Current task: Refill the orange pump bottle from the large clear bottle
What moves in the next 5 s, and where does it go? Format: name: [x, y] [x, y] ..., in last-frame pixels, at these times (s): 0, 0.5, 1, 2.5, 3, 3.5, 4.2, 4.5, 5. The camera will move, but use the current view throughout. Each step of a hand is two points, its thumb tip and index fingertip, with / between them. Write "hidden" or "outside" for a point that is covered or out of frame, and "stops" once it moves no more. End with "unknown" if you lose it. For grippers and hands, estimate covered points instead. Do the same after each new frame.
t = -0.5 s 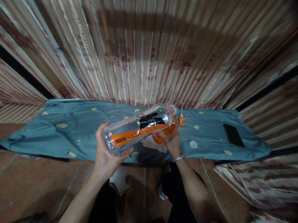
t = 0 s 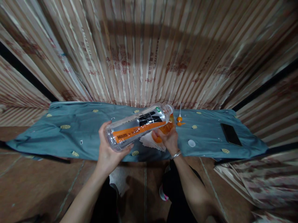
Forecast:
left hand: [135, 143]/[111, 123] [135, 143]/[111, 123] [136, 142]/[112, 122] [134, 144]/[108, 121] [133, 143]/[115, 129] stops

